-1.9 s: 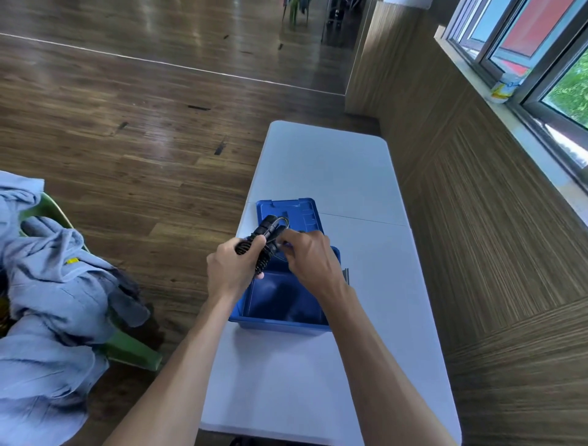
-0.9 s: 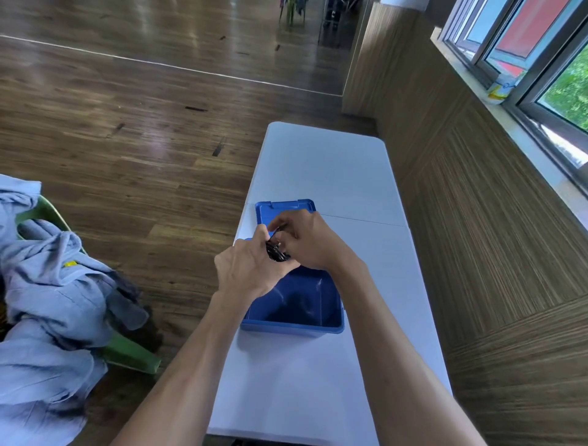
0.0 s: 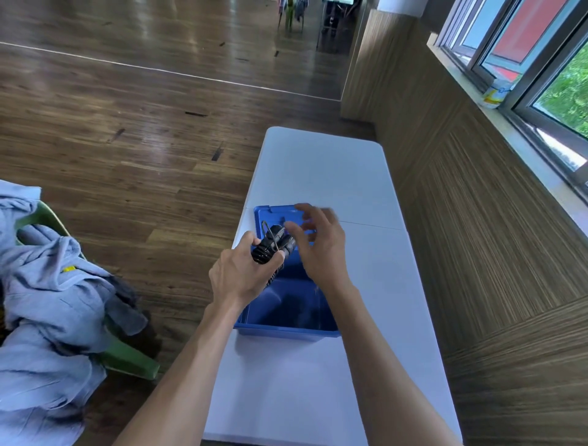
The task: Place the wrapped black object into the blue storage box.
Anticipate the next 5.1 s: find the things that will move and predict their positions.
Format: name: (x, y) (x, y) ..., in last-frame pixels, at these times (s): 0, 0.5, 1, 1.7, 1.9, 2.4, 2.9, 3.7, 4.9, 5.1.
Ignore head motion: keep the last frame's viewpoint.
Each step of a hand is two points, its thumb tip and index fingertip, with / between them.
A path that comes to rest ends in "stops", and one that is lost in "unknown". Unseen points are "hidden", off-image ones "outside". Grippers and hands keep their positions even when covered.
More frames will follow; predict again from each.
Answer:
black object wrapped in cord: (271, 246) (275, 256) (277, 251) (276, 244) (276, 245) (273, 244) (273, 246) (273, 246) (274, 269) (272, 270)
left hand: (281, 249)/(259, 248) (288, 264)/(264, 257) (294, 259)/(265, 249) (302, 255)/(262, 241) (303, 256)/(263, 243) (296, 257)/(260, 242) (281, 246)/(267, 247) (289, 258)/(269, 241) (293, 277)/(283, 249) (291, 277)/(276, 260)
right hand: (286, 225)/(293, 211) (271, 252)/(277, 234) (299, 236)/(293, 243) (298, 225)/(295, 248) (295, 227)/(291, 245) (292, 231)/(292, 242) (301, 239)/(293, 244) (290, 242)/(295, 237) (283, 253)/(283, 245) (282, 254)/(283, 246)

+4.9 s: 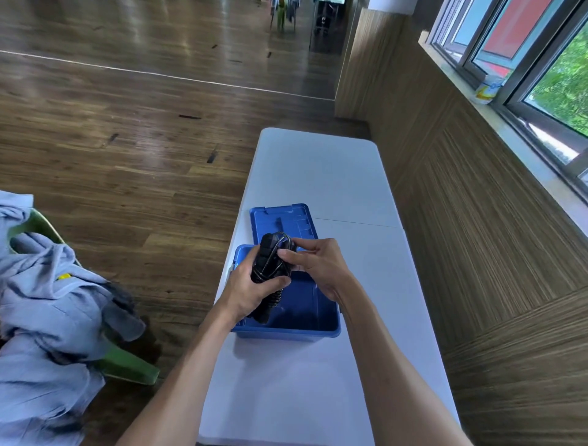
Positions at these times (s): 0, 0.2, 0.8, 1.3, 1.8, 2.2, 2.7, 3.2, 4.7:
black object wrapped in cord: (270, 270) (268, 271) (262, 276) (264, 274) (261, 285) (258, 289) (270, 279) (306, 306) (306, 303)
left hand: (289, 278)/(279, 251) (287, 278)/(272, 262) (269, 251)/(267, 265) (256, 243)/(272, 258) (252, 255)/(270, 266) (249, 254)/(271, 273) (271, 260)/(260, 277) (312, 278)/(301, 297) (298, 237)/(291, 238)
right hand: (278, 254)/(279, 247) (278, 255)/(279, 247) (270, 293)/(276, 231) (253, 308)/(282, 236) (278, 255)/(267, 262) (264, 275)/(262, 276) (301, 266)/(301, 259) (334, 263)/(330, 264) (332, 244)/(331, 239)

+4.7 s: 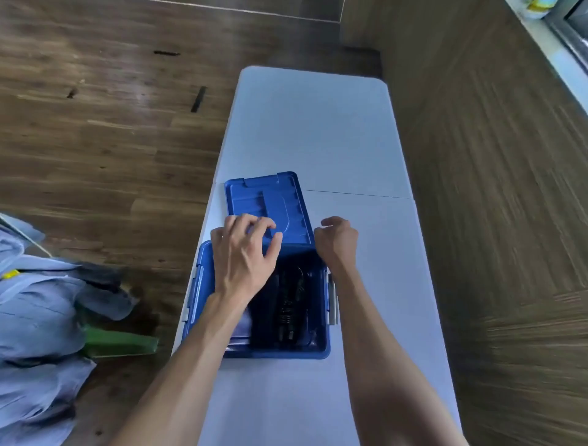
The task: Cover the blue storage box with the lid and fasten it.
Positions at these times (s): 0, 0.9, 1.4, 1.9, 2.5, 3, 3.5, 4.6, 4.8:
blue box lid with black handle: (268, 208) (261, 209) (260, 164) (240, 252) (255, 307) (258, 315) (258, 302) stops
left hand: (275, 234)/(267, 233) (274, 239)/(261, 243) (239, 213)/(237, 221) (190, 228)/(195, 233) (190, 291)/(187, 282) (203, 301)/(188, 290) (202, 294)/(187, 285) (195, 294)/(194, 297) (198, 305)/(194, 293)
right hand: (323, 233)/(324, 225) (294, 239)/(305, 229) (299, 203)/(299, 191) (310, 292)/(285, 270) (334, 303)/(331, 330) (329, 310)/(330, 346) (323, 299)/(323, 327) (331, 290)/(334, 316) (331, 289)/(334, 317)

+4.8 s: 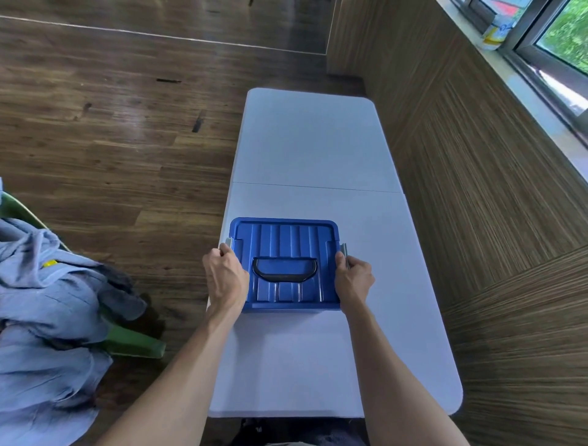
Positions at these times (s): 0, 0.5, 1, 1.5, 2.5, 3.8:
left hand: (231, 273)/(226, 264) (229, 253)/(223, 252) (233, 253)/(223, 253) (325, 258)/(319, 234) (318, 263)/(315, 239) (240, 282)/(229, 265)
right hand: (342, 255)/(346, 275) (342, 256)/(347, 275) (341, 256)/(346, 275) (349, 263)/(339, 278) (337, 258)/(357, 273) (342, 280)/(338, 286)

